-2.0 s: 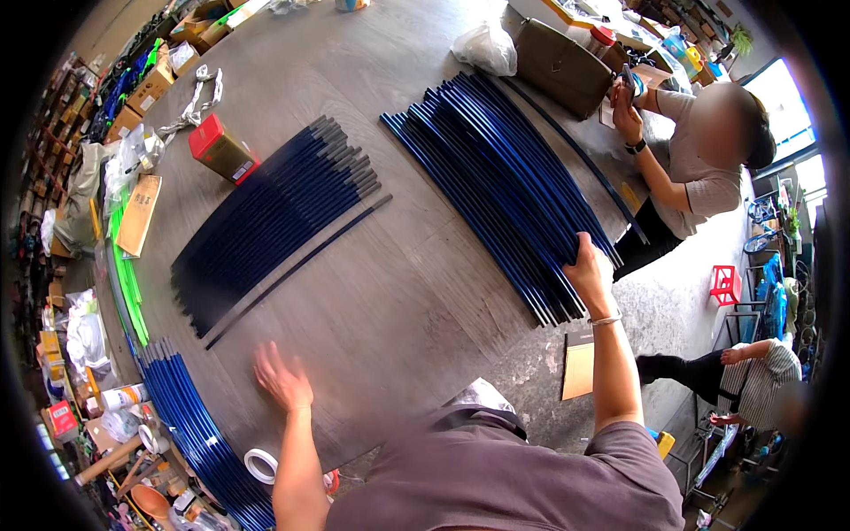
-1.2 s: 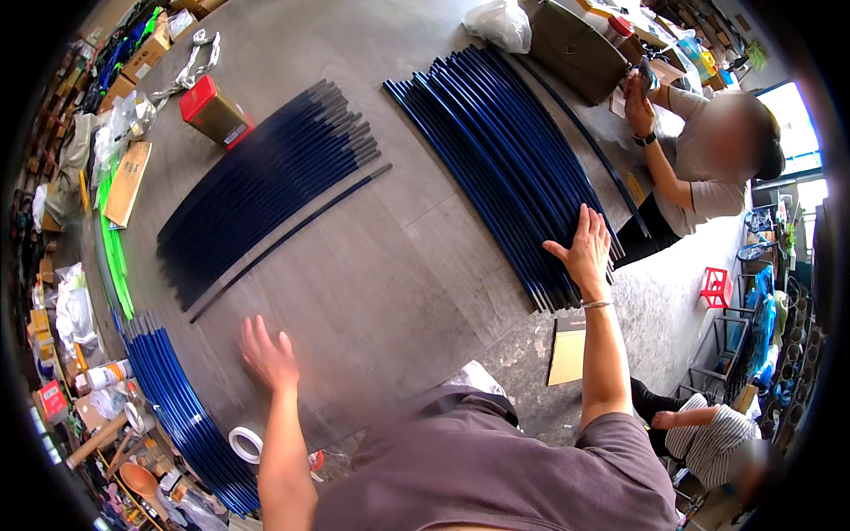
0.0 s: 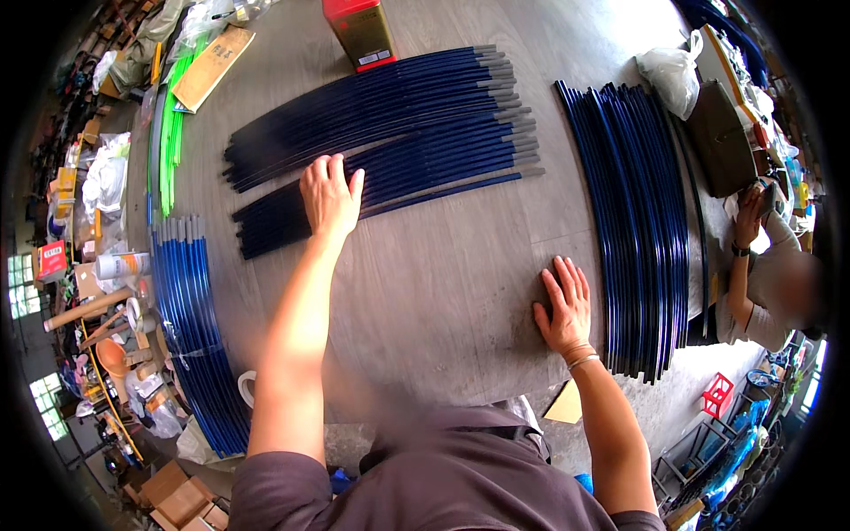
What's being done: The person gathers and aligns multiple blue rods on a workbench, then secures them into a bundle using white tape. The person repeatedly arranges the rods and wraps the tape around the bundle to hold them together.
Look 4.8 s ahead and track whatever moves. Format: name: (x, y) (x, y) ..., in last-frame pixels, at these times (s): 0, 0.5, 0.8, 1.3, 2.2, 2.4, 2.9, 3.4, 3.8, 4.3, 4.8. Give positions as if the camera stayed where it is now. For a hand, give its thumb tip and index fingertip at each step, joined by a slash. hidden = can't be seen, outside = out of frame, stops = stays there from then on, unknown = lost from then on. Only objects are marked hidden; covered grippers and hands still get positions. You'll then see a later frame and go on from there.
bunch of dark blue rods: (385, 175) (394, 221) (404, 237) (407, 252) (416, 256) (398, 272) (402, 234) (408, 218) (407, 230) (410, 262) (405, 258)
left hand: (358, 170)/(339, 154) (378, 238)/(359, 205) (396, 282)/(368, 241) (391, 272)/(353, 239) (393, 279)/(359, 244) (397, 292)/(356, 255) (432, 267)/(380, 231) (437, 252)/(385, 217) (428, 266)/(374, 233) (408, 274)/(365, 239) (391, 266)/(352, 232)
right hand: (540, 307)/(546, 271) (544, 304)/(547, 269) (544, 302)/(547, 268) (544, 299)/(550, 269) (551, 211)/(562, 179) (542, 243)/(544, 208) (554, 210)/(558, 182) (549, 203)/(555, 174) (548, 211)/(552, 185) (562, 262)/(571, 230) (548, 346)/(556, 316)

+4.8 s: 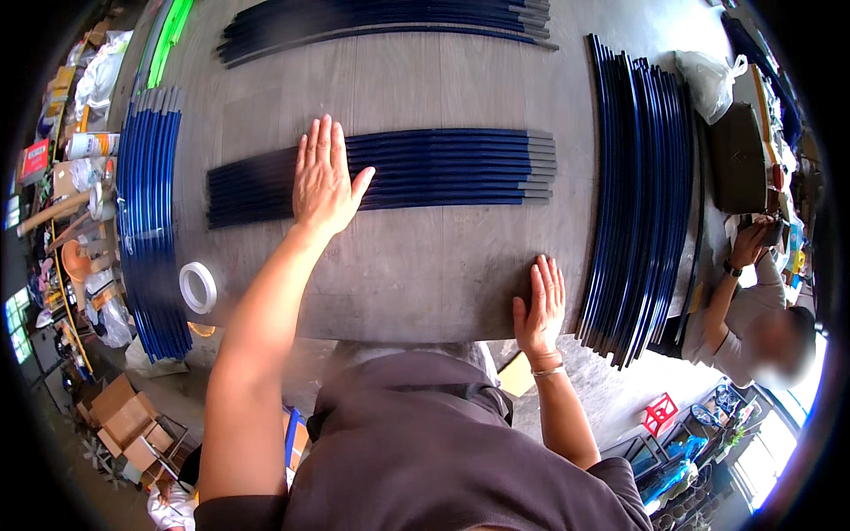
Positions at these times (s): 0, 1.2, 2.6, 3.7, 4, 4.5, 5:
right hand: (519, 296)/(535, 265) (522, 297)/(535, 267) (427, 250)/(444, 190) (496, 287)/(514, 247) (496, 285)/(515, 245) (392, 256)/(400, 199) (426, 248)/(447, 191)

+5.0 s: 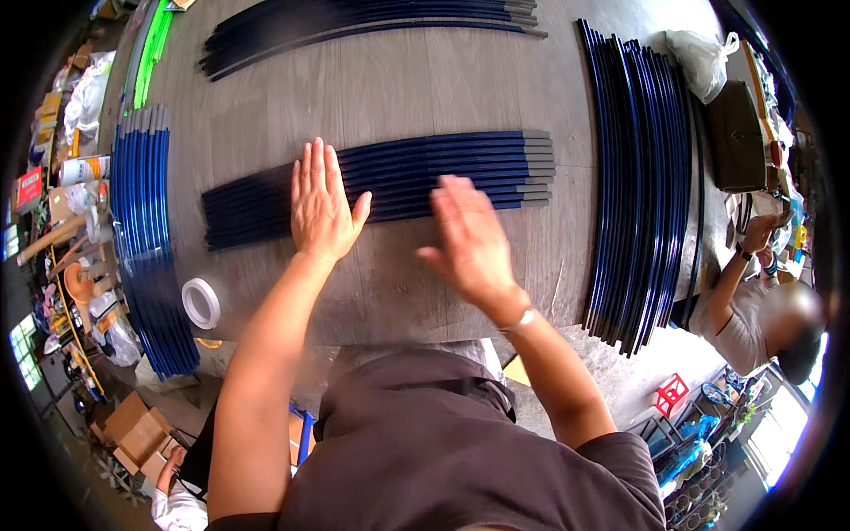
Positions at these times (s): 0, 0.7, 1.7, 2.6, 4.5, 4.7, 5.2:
bunch of dark blue rods: (381, 179) (374, 174) (361, 177) (335, 196) (372, 170) (329, 179) (337, 192)
left hand: (361, 192)/(327, 143) (367, 173)/(331, 127) (382, 171)/(339, 126) (211, 241)/(198, 202) unknown
right hand: (426, 249)/(443, 190) (453, 276)/(472, 221) (463, 211)/(474, 164) (458, 171)/(478, 127) (450, 136)/(478, 88) (451, 134)/(477, 89) (448, 163)/(476, 115)

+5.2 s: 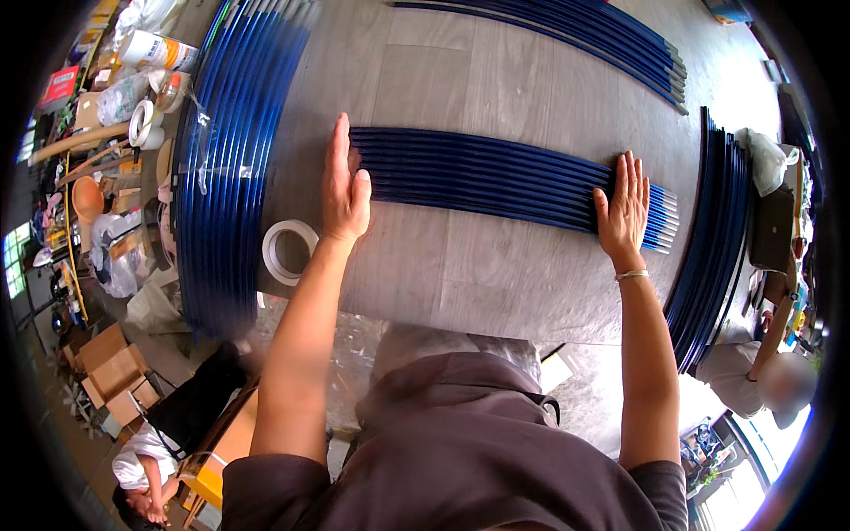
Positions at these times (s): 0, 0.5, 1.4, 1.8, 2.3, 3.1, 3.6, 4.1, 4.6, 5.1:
bunch of dark blue rods: (511, 178) (514, 199) (511, 182) (509, 185) (511, 183) (510, 171) (521, 217) (542, 225) (534, 244) (695, 212)
left hand: (363, 166)/(340, 118) (315, 145)/(302, 113) (361, 184)/(359, 150) (394, 240)/(414, 206) (335, 248)/(319, 219) (355, 230)/(322, 198) (299, 135)/(281, 118) (292, 132)/(274, 117) stops
right hand: (594, 186)/(624, 154) (582, 225)/(618, 191) (588, 196)/(618, 164) (589, 202)/(619, 169) (590, 202)/(619, 169) (590, 189)/(616, 157) (568, 263)/(577, 196) (561, 261)/(572, 214) (561, 260)/(568, 252) (672, 302)/(694, 281)

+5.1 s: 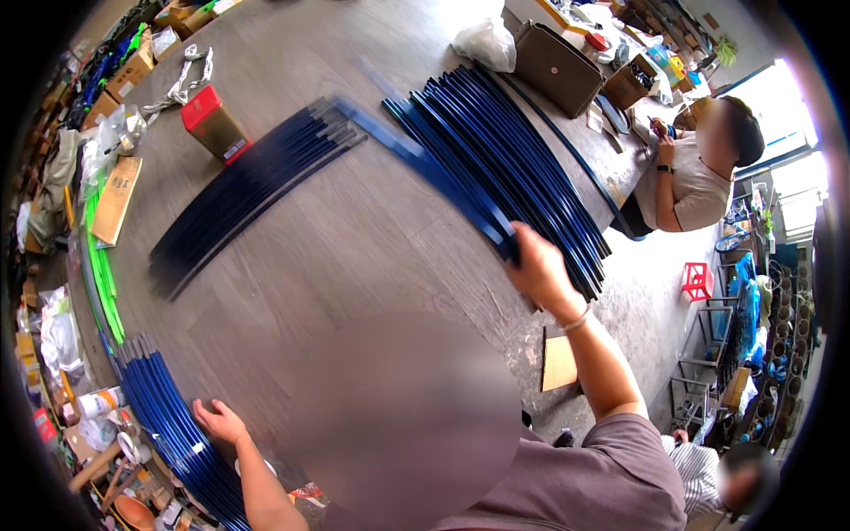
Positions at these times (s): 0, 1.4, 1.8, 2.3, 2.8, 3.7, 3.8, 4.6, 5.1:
bunch of dark blue rods: (246, 189) (246, 189) (246, 189) (246, 189) (246, 189) (246, 189) (246, 189) (249, 196) (249, 220)
left hand: (210, 402)/(195, 399) (206, 399)/(193, 396) (205, 398)/(191, 396) (212, 399)/(198, 398) (224, 397)/(207, 395) (232, 389)/(213, 390) stops
right hand: (516, 260)/(511, 227) (541, 204)/(563, 173) (543, 200)/(564, 169) (548, 200)/(565, 170) (408, 200)/(396, 160) (206, 337)/(174, 338) (182, 379)/(150, 378) (282, 166)/(277, 142) (296, 197)/(287, 170)

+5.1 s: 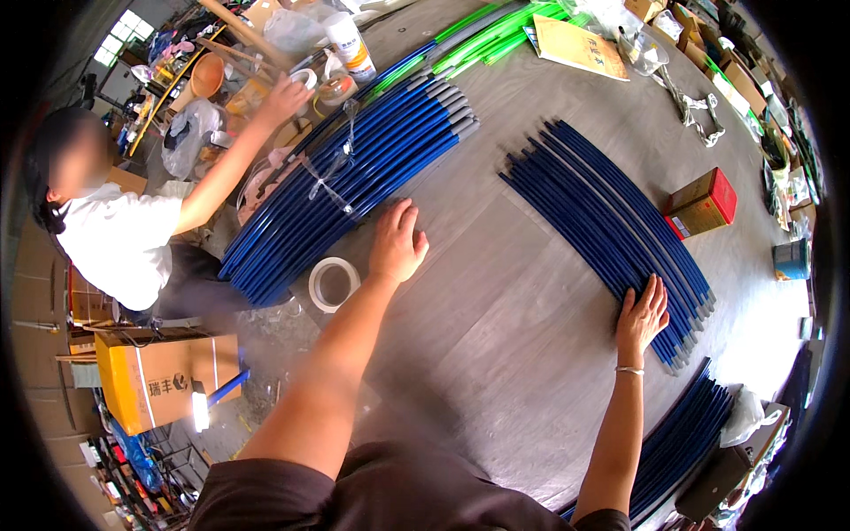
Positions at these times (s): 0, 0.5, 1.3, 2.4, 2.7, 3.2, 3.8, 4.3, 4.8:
bunch of dark blue rods: (608, 239) (582, 275) (584, 295) (581, 312) (573, 310) (554, 330) (555, 329) (563, 307) (560, 329)
left hand: (421, 234)/(415, 210) (416, 230)/(412, 206) (456, 255)/(466, 219) (570, 308)/(586, 266) (562, 306)/(580, 269) (516, 319)/(548, 287) (526, 261)/(548, 238) (530, 245)/(547, 223) (523, 262)/(545, 240)
right hand: (634, 290)/(656, 275) (596, 328)/(629, 310) (544, 448)/(575, 436) (540, 443)/(571, 434) (547, 442)/(582, 439) (604, 423)/(630, 423) (611, 365)/(627, 364) (605, 344)/(621, 346) (605, 376)/(628, 377)

